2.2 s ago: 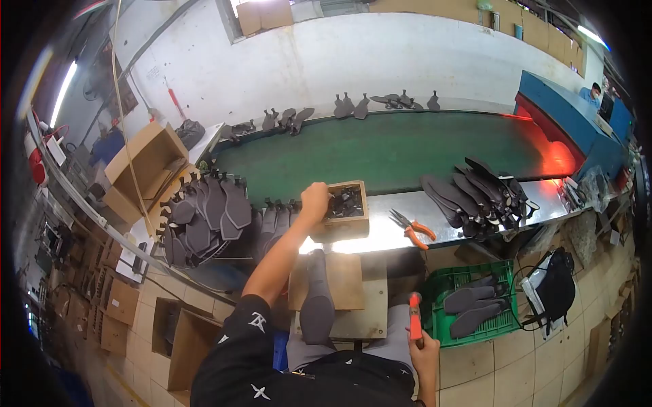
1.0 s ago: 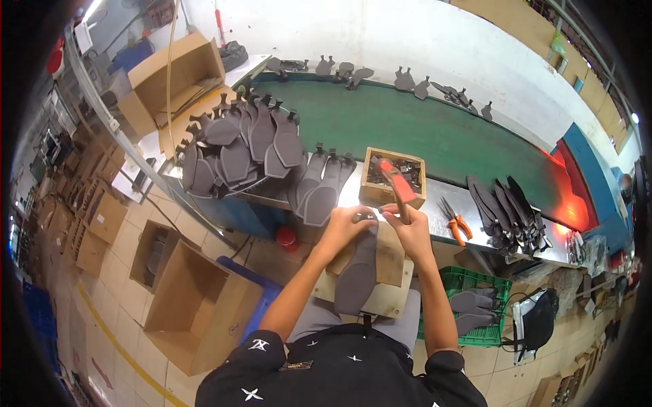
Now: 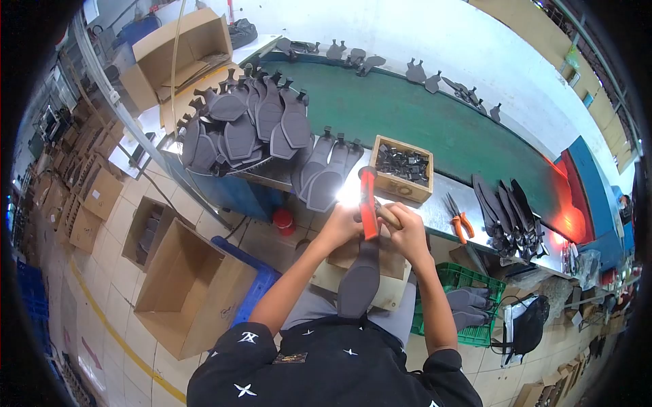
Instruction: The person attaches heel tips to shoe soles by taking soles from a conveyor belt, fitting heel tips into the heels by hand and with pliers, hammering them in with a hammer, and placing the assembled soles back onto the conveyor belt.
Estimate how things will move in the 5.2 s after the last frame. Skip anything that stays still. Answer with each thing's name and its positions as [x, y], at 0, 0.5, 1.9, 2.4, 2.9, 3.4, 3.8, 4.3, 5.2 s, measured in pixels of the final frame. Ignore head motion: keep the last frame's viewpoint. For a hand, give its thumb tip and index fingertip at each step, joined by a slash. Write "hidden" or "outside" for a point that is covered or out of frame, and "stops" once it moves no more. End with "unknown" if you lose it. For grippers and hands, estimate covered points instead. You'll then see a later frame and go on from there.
red-headed hammer with wooden handle: [375, 209] [411, 214] [376, 246] [382, 255] [382, 255] [382, 255] [382, 255] [382, 255] [444, 345]
dark gray heeled shoe sole: [362, 273] [363, 271] [371, 333] [362, 366] [354, 366] [326, 199] [319, 175] stops
dark gray heeled shoe sole: hidden hidden hidden hidden hidden hidden [518, 217] [508, 198] [388, 251]
small black heel tip: [380, 211] [376, 216] [389, 289] [401, 337] [392, 339] hidden hidden hidden hidden
left hand: [377, 224]/[374, 211] [375, 224]/[377, 211] [387, 306]/[373, 309] [381, 356]/[383, 361] [373, 357]/[368, 357] [335, 143]/[334, 126] [336, 184]/[330, 159] [465, 223]/[469, 174] [403, 183]/[405, 168]
right hand: [385, 221]/[383, 212] [408, 245]/[411, 227] [392, 267]/[390, 247] [398, 345]/[391, 328] [391, 343]/[383, 330] [454, 252]/[453, 246] [519, 224]/[522, 229] [532, 187]/[503, 190] [430, 342]/[431, 337]

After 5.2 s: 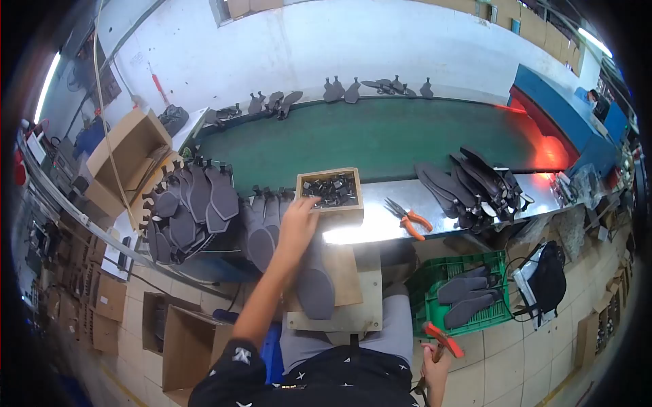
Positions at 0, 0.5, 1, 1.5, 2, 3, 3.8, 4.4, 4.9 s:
red-headed hammer with wooden handle: [441, 347] [433, 315] [400, 272] [372, 253] [326, 258] [337, 267] [347, 275] [331, 288] [331, 288]
dark gray heeled shoe sole: [315, 283] [315, 283] [315, 283] [326, 300] [335, 310] [338, 311] [343, 309] [341, 384] [342, 391]
small black heel tip: hidden hidden hidden [337, 262] hidden hidden hidden [307, 335] [321, 354]
left hand: [320, 214]/[317, 199] [351, 203]/[353, 194] [327, 267]/[330, 261] [312, 258]/[311, 246] [311, 270]/[308, 258] [311, 271]/[309, 258] [316, 281]/[312, 258] [303, 353]/[312, 350] [309, 372]/[320, 379]
right hand: [425, 349]/[426, 343] [419, 314]/[419, 307] [361, 289]/[362, 277] [341, 270]/[342, 259] [322, 266]/[312, 252] [320, 286]/[320, 264] [328, 290]/[327, 273] [311, 323]/[300, 300] [319, 364]/[321, 352]

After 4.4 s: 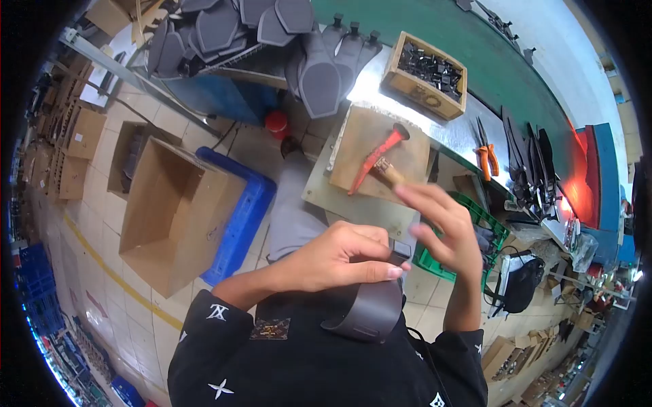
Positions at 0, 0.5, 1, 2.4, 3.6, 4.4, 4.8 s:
red-headed hammer with wooden handle: [388, 172] [388, 172] [388, 172] [388, 172] [450, 257] [485, 229] [514, 222]
dark gray heeled shoe sole: [371, 305] [372, 318] [377, 341] [320, 69] stops
dark gray heeled shoe sole: hidden hidden hidden [526, 89] [386, 179] stops
small black heel tip: [401, 249] [423, 289] [440, 320] hidden hidden hidden hidden
left hand: [393, 278]/[395, 271] [406, 315]/[400, 319] [421, 342]/[417, 343] [515, 146]/[516, 85] [444, 77]/[441, 75] [440, 74]/[436, 65] [508, 134]/[520, 126]
right hand: [405, 231]/[402, 192] [421, 304]/[413, 281] [432, 332]/[433, 308] [586, 169]/[560, 124] [446, 262]/[443, 259] [478, 236]/[478, 226] [513, 231]/[508, 210]

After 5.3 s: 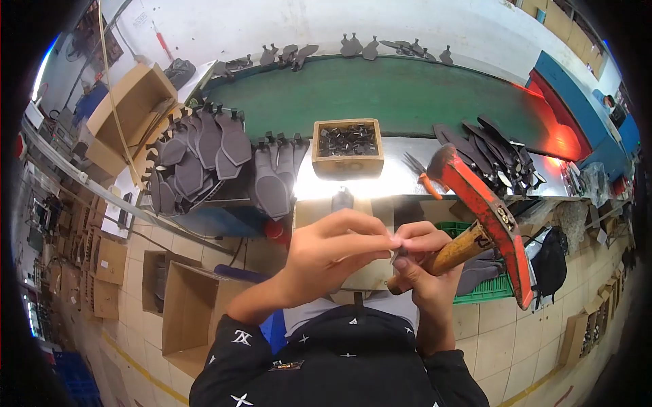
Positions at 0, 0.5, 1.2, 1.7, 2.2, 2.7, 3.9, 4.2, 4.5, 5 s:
red-headed hammer with wooden handle: [471, 240] [408, 195] [335, 204] [378, 211] [360, 218] [385, 212] [348, 248] stops
orange-handled pliers: [422, 175] [422, 175] [422, 175] [422, 175] [422, 175] [422, 175] [439, 175] [403, 263] [395, 281] [395, 287]
dark gray heeled shoe sole: [343, 201] [329, 248] [328, 268] [331, 265] [334, 264] [329, 286] [338, 326] [342, 328] [343, 328] [347, 331]
small black heel tip: [399, 251] [362, 212] [342, 208] [332, 206] [329, 210] [335, 239] [348, 274] [352, 276] [359, 278] [357, 282]
left hand: [380, 256]/[393, 240] [331, 211]/[317, 177] [332, 217]/[326, 204] [331, 215]/[331, 202] [335, 224]/[311, 180] [332, 254]/[337, 241] [348, 289]/[340, 297] [351, 291]/[341, 300] [356, 292]/[341, 300] [355, 297]/[342, 304]
right hand: [395, 261]/[402, 243] [367, 223]/[371, 215] [339, 210]/[333, 201] [363, 236]/[367, 213] [357, 238]/[354, 215] [370, 235]/[367, 209] [436, 181]/[429, 179] [403, 282]/[391, 273] [425, 296]/[403, 286] [422, 304]/[410, 299]

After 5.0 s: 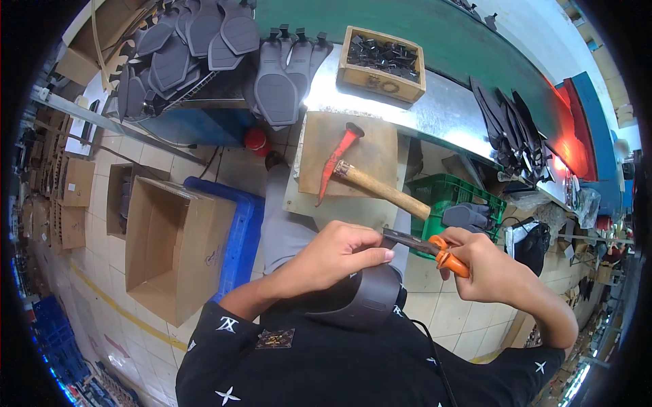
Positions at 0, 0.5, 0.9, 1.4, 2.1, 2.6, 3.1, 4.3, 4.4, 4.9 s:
red-headed hammer with wooden handle: [363, 180] [363, 180] [363, 180] [363, 180] [363, 180] [349, 165] [485, 237] [480, 137] [481, 130] [491, 174]
orange-handled pliers: [430, 248] [437, 245] [474, 162] [458, 113] stops
dark gray heeled shoe sole: [367, 295] [371, 304] [363, 301] [289, 95] hidden hidden [283, 94] stops
dark gray heeled shoe sole: hidden hidden hidden [530, 122] [605, 134] [354, 200] [350, 198] [374, 176] stops
left hand: [389, 256]/[366, 260] [387, 263]/[364, 270] [385, 260]/[386, 265] [295, 49]/[284, 27] [510, 109]/[506, 47] [362, 137]/[340, 104] [365, 134]/[355, 103] [421, 72]/[425, 64] [432, 102]/[445, 94] [394, 157]/[398, 145]
right hand: [459, 277]/[445, 268] [466, 270]/[450, 269] [472, 184]/[473, 180] [529, 126]/[534, 130] [552, 114]/[558, 118] [368, 187]/[395, 161] [468, 252]/[466, 255] [471, 135]/[467, 122] [472, 125]/[464, 110] [469, 174]/[459, 167]

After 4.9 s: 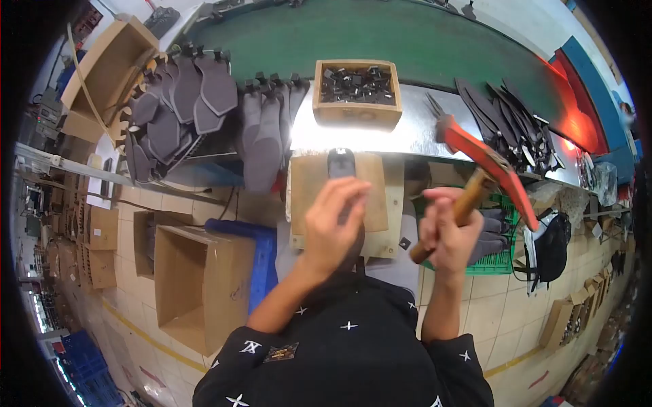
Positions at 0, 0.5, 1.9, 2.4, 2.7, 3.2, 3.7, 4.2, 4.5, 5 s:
red-headed hammer with wooden handle: [472, 191] [514, 269] [357, 160] [345, 170] [354, 159] [335, 176] [351, 194] [436, 213] [388, 188] [296, 229]
dark gray heeled shoe sole: [344, 209] [344, 209] [345, 236] [343, 240] [342, 239] [341, 242] [340, 242] [343, 237] [339, 237] [329, 345]
small black heel tip: hidden hidden [338, 172] [337, 172] [337, 173] [337, 174] [337, 175] [337, 176] [332, 193] [337, 293]
left hand: [361, 197]/[363, 186] [360, 85]/[354, 81] [340, 182]/[336, 166] [338, 186]/[333, 170] [337, 185]/[334, 170] [337, 185]/[335, 167] [339, 187]/[339, 169] [342, 197]/[323, 147] [330, 207]/[334, 192] [329, 318]/[337, 316]
right hand: [438, 202]/[430, 195] [498, 251]/[488, 237] [352, 176]/[350, 164] [351, 178]/[346, 163] [349, 179]/[348, 164] [346, 180]/[341, 167] [364, 218]/[364, 187] [393, 235]/[405, 202] [387, 219]/[387, 197] [331, 316]/[325, 285]

